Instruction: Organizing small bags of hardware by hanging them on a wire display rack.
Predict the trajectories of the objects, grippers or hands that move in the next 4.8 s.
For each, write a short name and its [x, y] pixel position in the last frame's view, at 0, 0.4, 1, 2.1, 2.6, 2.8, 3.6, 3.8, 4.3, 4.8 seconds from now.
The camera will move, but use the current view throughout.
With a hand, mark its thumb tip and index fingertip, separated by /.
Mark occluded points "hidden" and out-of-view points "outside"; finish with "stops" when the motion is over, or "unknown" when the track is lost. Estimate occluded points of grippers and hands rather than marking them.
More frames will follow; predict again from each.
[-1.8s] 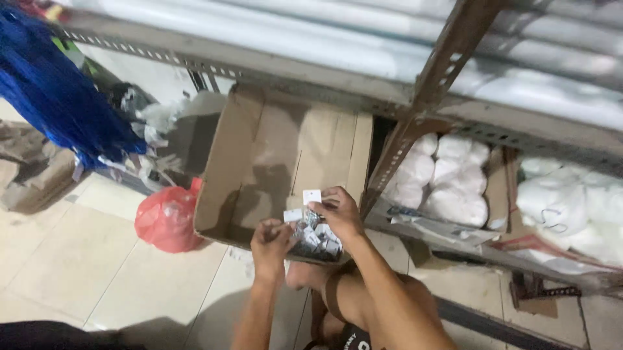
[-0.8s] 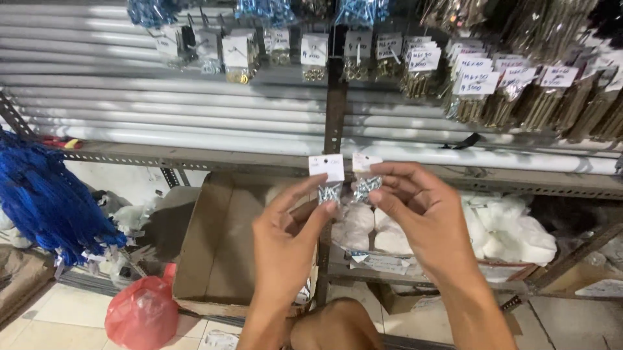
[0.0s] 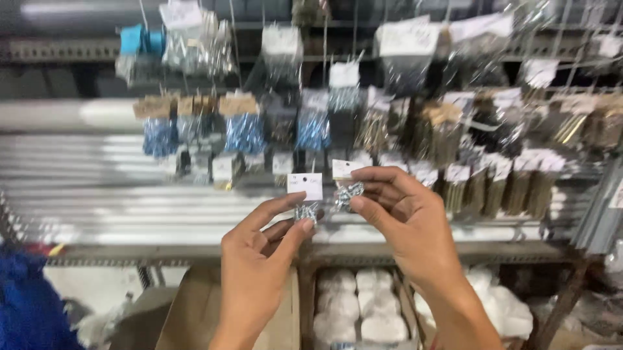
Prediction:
small screw bag with white card: [347, 185] [360, 142] [366, 68] [344, 76] [337, 82] [335, 82] hidden hidden hidden hidden
small screw bag with white card: [306, 199] [320, 151] [321, 113] [313, 128] [312, 134] [314, 131] [347, 86] [352, 78] [363, 70] [358, 68]
left hand: [309, 230]/[304, 198] [324, 188]/[318, 149] [326, 147]/[320, 107] [316, 155]/[310, 122] [315, 159]/[310, 124] [314, 157]/[310, 123] [356, 116]/[350, 67] [362, 106]/[359, 58] [373, 99]/[370, 47] [367, 88]/[365, 44]
right hand: [352, 208]/[353, 179] [366, 170]/[363, 142] [372, 96]/[368, 61] [347, 96]/[344, 66] [347, 108]/[340, 80] [338, 111]/[338, 84] [370, 70]/[369, 60] [375, 60]/[374, 49] [390, 52]/[387, 41] [370, 52]/[372, 34]

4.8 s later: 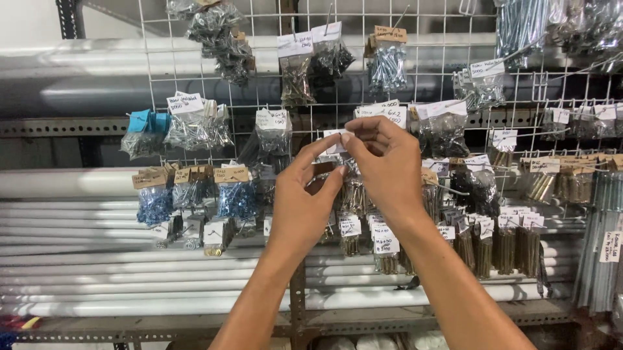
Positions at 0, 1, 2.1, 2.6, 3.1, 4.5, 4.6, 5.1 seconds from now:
small screw bag with white card: [337, 151] [338, 154] [329, 147] [330, 165] stops
left hand: [342, 169]/[340, 136] [327, 166]/[329, 141] [320, 211]/[329, 172] [318, 234]/[323, 181] [274, 326]/[265, 282] outside outside outside
right hand: [345, 141]/[345, 128] [354, 142]/[350, 131] [345, 165]/[339, 152] [346, 199]/[341, 179] [286, 296]/[283, 273] outside outside outside

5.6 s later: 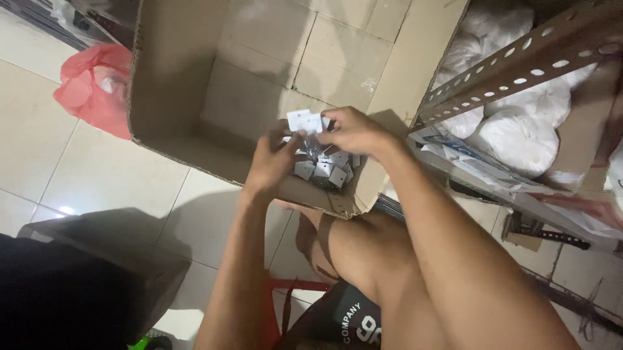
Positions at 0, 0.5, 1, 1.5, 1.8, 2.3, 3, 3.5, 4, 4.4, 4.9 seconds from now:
small screw bag with white card: [312, 130] [303, 123] [307, 125] [404, 176] hidden hidden hidden hidden hidden hidden hidden
pair of small screw bags with white cards: [296, 126] [285, 133] [278, 137] [335, 190] hidden hidden hidden hidden hidden hidden hidden
left hand: [306, 129]/[294, 128] [302, 144]/[305, 137] [299, 154]/[301, 134] [370, 233]/[369, 178] unknown
right hand: [319, 138]/[315, 131] [311, 124]/[307, 113] [317, 126]/[315, 115] [422, 177]/[422, 158] unknown

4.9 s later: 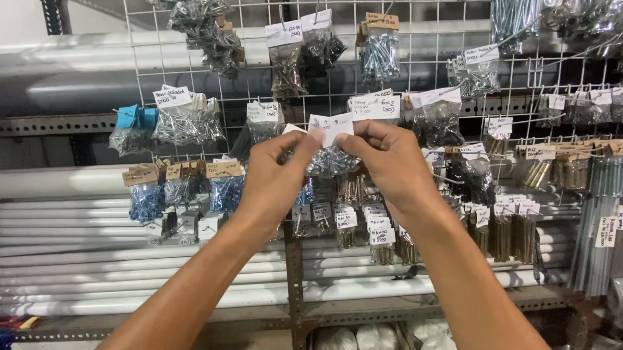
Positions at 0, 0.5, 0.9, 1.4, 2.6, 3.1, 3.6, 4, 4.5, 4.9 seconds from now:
small screw bag with white card: [339, 140] [355, 136] [343, 135] [340, 140] [326, 134] [325, 138] [316, 150] [321, 151] [314, 147] [313, 142]
pair of small screw bags with white cards: [315, 143] [281, 159] [270, 164] [271, 165] [296, 135] [296, 139] [278, 153] [279, 156] [278, 158] [280, 152]
left hand: [314, 136]/[326, 152] [274, 152]/[282, 167] [265, 163]/[273, 178] [266, 163]/[272, 179] [314, 136]/[319, 158] [315, 137]/[314, 162] [290, 156]/[296, 153] [278, 158]/[287, 140] [280, 159]/[290, 141] [281, 155]/[288, 130]
right hand: [341, 140]/[338, 138] [358, 133]/[365, 119] [349, 133]/[349, 117] [347, 140]/[345, 125] [343, 129]/[333, 122] [343, 133]/[333, 122] [324, 146]/[318, 136] [330, 143]/[326, 133] [323, 141]/[316, 133] [323, 135]/[318, 130]

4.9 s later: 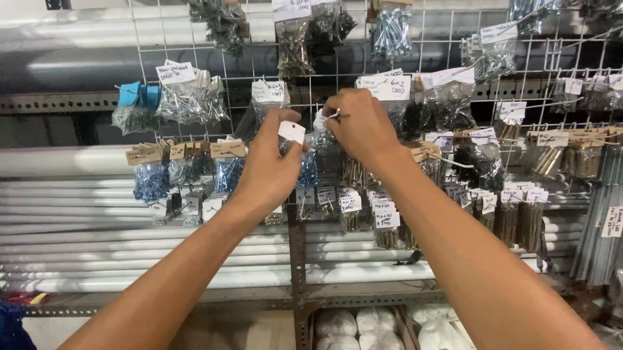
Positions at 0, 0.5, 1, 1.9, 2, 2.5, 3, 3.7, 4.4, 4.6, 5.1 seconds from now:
small screw bag with white card: [323, 129] [328, 129] [339, 144] [339, 144] [339, 144] [339, 144] [339, 144] [339, 144] hidden hidden hidden
pair of small screw bags with white cards: [290, 139] [297, 129] [326, 121] [329, 119] [332, 118] [328, 116] [314, 123] [329, 116] [336, 132] [330, 132] [332, 141]
left hand: [292, 142]/[299, 116] [299, 132]/[303, 126] [323, 123]/[317, 108] [329, 128]/[322, 112] [331, 126]/[324, 110] [325, 131]/[320, 115] [321, 131]/[317, 117] [322, 120]/[328, 125] [324, 125]/[324, 122] [325, 152]/[325, 141] [314, 182]/[318, 157]
right hand: [334, 121]/[329, 116] [339, 125]/[331, 118] [361, 103]/[351, 95] [351, 115]/[341, 98] [357, 117]/[348, 100] [351, 115]/[341, 107] [333, 116]/[323, 107] [354, 112]/[350, 110] [354, 123]/[350, 116] [352, 126]/[347, 122] [351, 150]/[347, 144]

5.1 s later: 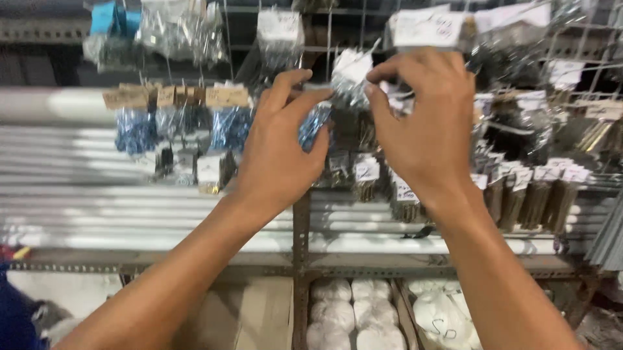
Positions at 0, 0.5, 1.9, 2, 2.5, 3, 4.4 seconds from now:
left hand: [323, 132]/[332, 99] [261, 291]/[263, 267] outside outside outside outside outside
right hand: [374, 91]/[371, 83] [281, 272]/[277, 258] outside outside outside outside outside

